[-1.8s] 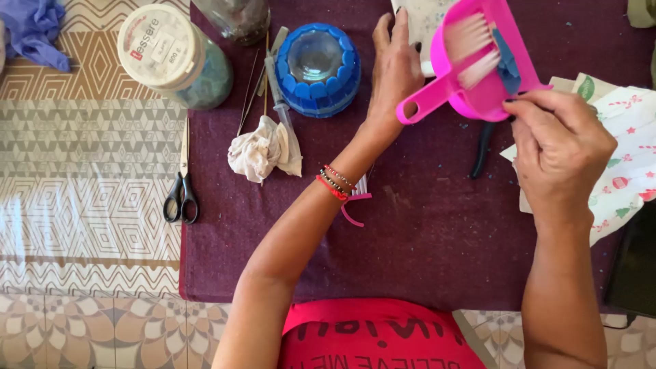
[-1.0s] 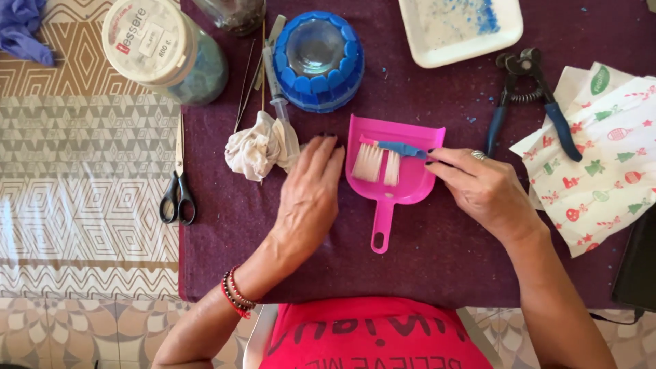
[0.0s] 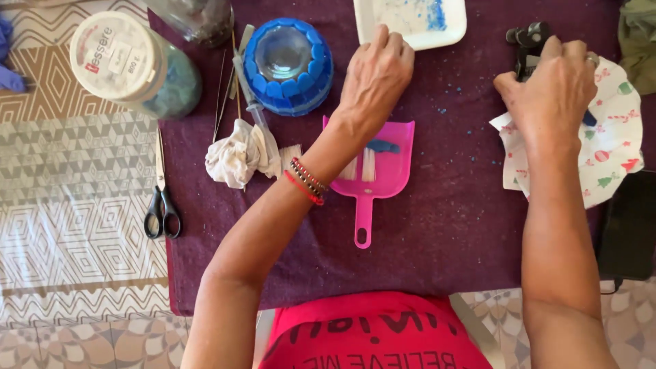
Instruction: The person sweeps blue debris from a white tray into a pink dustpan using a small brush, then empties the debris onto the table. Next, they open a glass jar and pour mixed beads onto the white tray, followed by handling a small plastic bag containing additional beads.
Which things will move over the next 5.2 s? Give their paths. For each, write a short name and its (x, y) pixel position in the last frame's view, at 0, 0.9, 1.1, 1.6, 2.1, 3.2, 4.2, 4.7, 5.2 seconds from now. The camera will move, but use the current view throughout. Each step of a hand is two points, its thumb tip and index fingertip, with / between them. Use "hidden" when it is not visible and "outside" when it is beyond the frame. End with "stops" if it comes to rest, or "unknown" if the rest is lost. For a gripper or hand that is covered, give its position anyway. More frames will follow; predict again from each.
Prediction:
pink dustpan: (373, 164) (369, 154) (369, 146) (367, 143) (368, 144) (377, 147) (379, 148) (374, 159) (412, 161)
small brush with blue handle: (369, 154) (374, 109) (368, 66) (380, 45) (370, 116) (391, 102) (390, 56) (373, 124) (439, 102)
left hand: (396, 55)/(398, 59) (372, 217)/(361, 191) (369, 208)/(364, 177) (366, 203)/(365, 174) (367, 196)/(366, 171) (367, 201)/(370, 172) (366, 201)/(369, 172) (364, 210)/(364, 178) (388, 210)/(394, 182)
right hand: (504, 77)/(549, 51) (383, 120)/(377, 106) (378, 71)/(369, 56) (403, 55)/(388, 25) (392, 111)/(367, 107) (415, 106)/(386, 97) (422, 58)/(402, 50) (399, 117)/(370, 118) (456, 110)/(444, 100)

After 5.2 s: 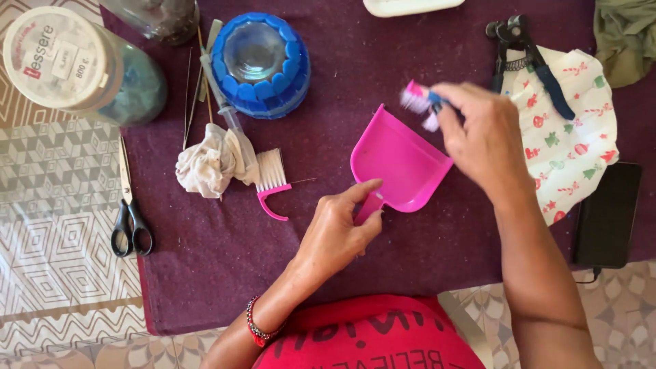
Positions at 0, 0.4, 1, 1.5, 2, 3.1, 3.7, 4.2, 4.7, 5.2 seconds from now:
pink dustpan: (398, 164) (399, 162) (395, 165) (394, 170) (393, 170) (363, 182) (374, 193) (379, 191) (383, 191) (391, 191)
small brush with blue handle: (423, 101) (472, 59) (421, 119) (441, 103) (457, 41) (405, 70) (467, 86) (469, 124) (484, 142) (484, 135)
left hand: (376, 216)/(381, 186) (374, 215)/(383, 181) (375, 218)/(382, 184) (367, 221)/(376, 188) (367, 219)/(374, 185) (341, 237)/(344, 201) (339, 243)/(350, 209) (344, 234)/(358, 200) (345, 236)/(360, 206) (351, 233)/(366, 204)
right hand: (441, 111)/(428, 100) (490, 79)/(486, 45) (429, 121)/(427, 125) (454, 109)/(452, 115) (466, 48)/(468, 49) (412, 78)/(410, 70) (481, 91)/(475, 99) (476, 128)/(476, 128) (493, 150)/(489, 153) (496, 141)/(489, 144)

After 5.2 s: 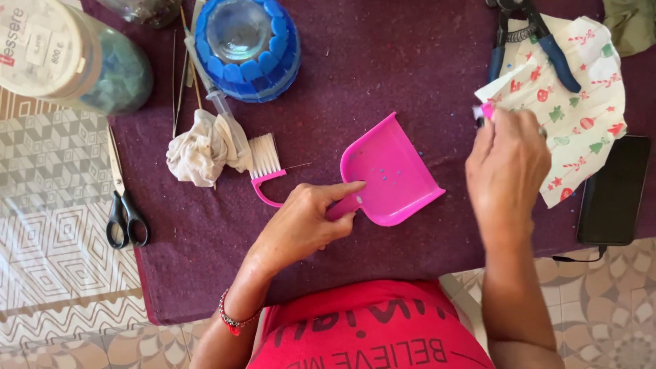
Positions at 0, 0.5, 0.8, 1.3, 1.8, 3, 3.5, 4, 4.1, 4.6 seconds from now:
pink dustpan: (387, 174) (387, 176) (378, 175) (378, 183) (372, 188) (354, 209) (330, 215) (322, 217) (332, 214) (362, 225)
small brush with blue handle: (484, 112) (471, 94) (401, 160) (402, 166) (386, 177) (395, 103) (341, 156) (327, 201) (369, 173) (430, 184)
left hand: (348, 218)/(362, 189) (349, 220)/(362, 191) (351, 221)/(363, 191) (352, 226)/(369, 196) (348, 234)/(364, 202) (327, 261)/(332, 224) (311, 271)/(313, 232) (307, 271)/(311, 234) (308, 269)/(312, 231) (314, 263)/(336, 234)
right hand: (496, 118)/(489, 121) (474, 106)/(480, 103) (407, 168)/(403, 167) (407, 174)/(404, 174) (398, 185)/(394, 189) (417, 105)/(419, 123) (365, 162)/(349, 162) (336, 203)/(320, 196) (399, 182)/(377, 178) (434, 199)/(431, 207)

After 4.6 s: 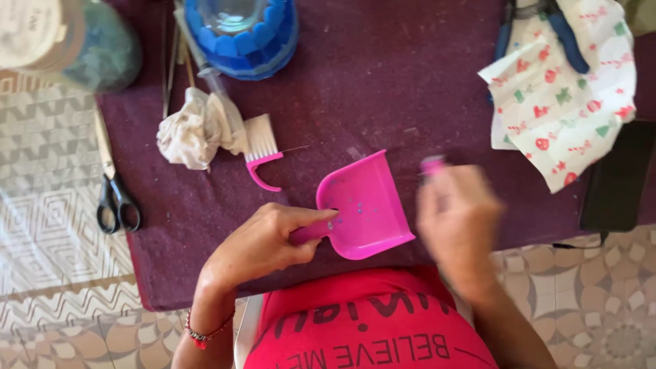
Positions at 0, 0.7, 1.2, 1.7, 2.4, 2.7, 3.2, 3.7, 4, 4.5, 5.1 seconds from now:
pink dustpan: (361, 208) (352, 206) (316, 227) (317, 241) (314, 186) (312, 184) (332, 164) (338, 160) (340, 138) (349, 133) (350, 130)
small brush with blue handle: (432, 166) (368, 192) (369, 110) (403, 179) (321, 92) (250, 159) (193, 86) (296, 65) (429, 53) (465, 39) (465, 39)
left hand: (312, 247)/(334, 217) (309, 244)/(338, 210) (268, 276)/(292, 238) (266, 278)/(294, 248) (282, 242)/(294, 201) (298, 236)/(304, 197) (316, 221)/(316, 185) (322, 223)/(321, 185) (328, 208)/(325, 173) (336, 200)/(336, 167) (327, 196)/(337, 166)
right hand: (435, 181)/(432, 189) (374, 205)/(364, 190) (421, 104)/(423, 112) (456, 160)/(457, 154) (418, 47)/(420, 41) (328, 151)/(330, 156) (328, 74)/(321, 80) (386, 81)/(387, 81) (454, 33)/(473, 51) outside outside

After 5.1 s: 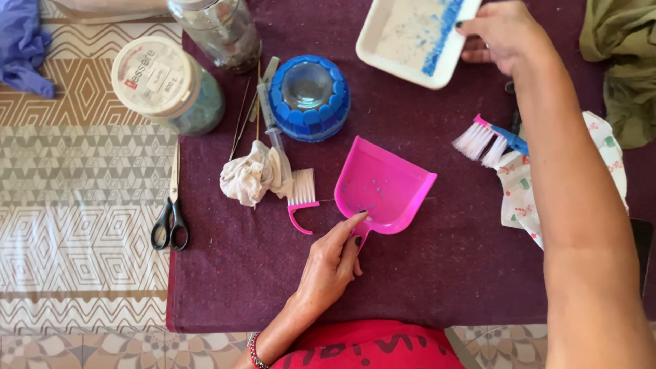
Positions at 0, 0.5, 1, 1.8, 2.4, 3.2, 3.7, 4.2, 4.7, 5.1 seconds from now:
pink dustpan: (381, 188) (383, 175) (381, 193) (377, 194) (377, 195) (376, 189) (376, 190) (380, 205) stops
small brush with blue handle: (491, 140) (491, 140) (491, 140) (491, 140) (491, 140) (491, 140) (491, 140) (491, 140) (488, 143) (513, 140)
white foam tray: (418, 33) (439, 73) (448, 103) (437, 109) (434, 122) (441, 140) (442, 134) (466, 132) (448, 114) (445, 105)
left hand: (354, 241)/(367, 216) (363, 227)/(369, 225) (362, 224)/(369, 222) (364, 226)/(369, 223) (366, 229)/(370, 224) (373, 228)/(358, 222) (369, 226)/(360, 223) (382, 171)/(346, 114) (353, 145)/(358, 133) (349, 142)/(354, 136)
right hand: (459, 30)/(455, 25) (470, 89)/(471, 80) (449, 141)/(464, 117) (448, 148)/(465, 131) (445, 157)/(465, 142) (448, 166)/(469, 153) (444, 160)/(465, 138) (447, 154)/(458, 144) (486, 145)/(507, 121) (530, 149)/(528, 128)

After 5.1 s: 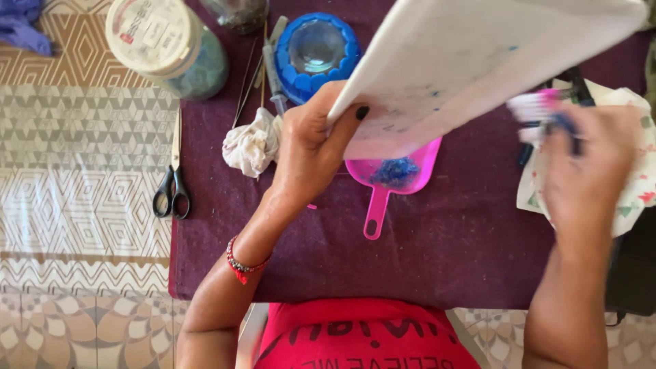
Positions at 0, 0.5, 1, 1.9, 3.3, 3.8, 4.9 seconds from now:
small brush with blue handle: (543, 113) (428, 143) (454, 155) (458, 111) (405, 151) (402, 163) (396, 169)
white foam tray: (472, 64) (478, 67) (472, 68) (477, 75) (492, 65) (495, 74) (475, 66)
left hand: (359, 108)/(365, 102) (366, 113)/(376, 97) (362, 110)/(371, 100) (368, 117)/(379, 100) (385, 104)/(397, 88) (383, 110)/(397, 94) (369, 104)/(378, 82)
right hand: (557, 127)/(557, 104) (443, 150)/(447, 155) (480, 180)/(478, 168) (479, 136)/(480, 125) (400, 175)/(405, 173) (413, 185)/(411, 174) (402, 186)/(404, 181)

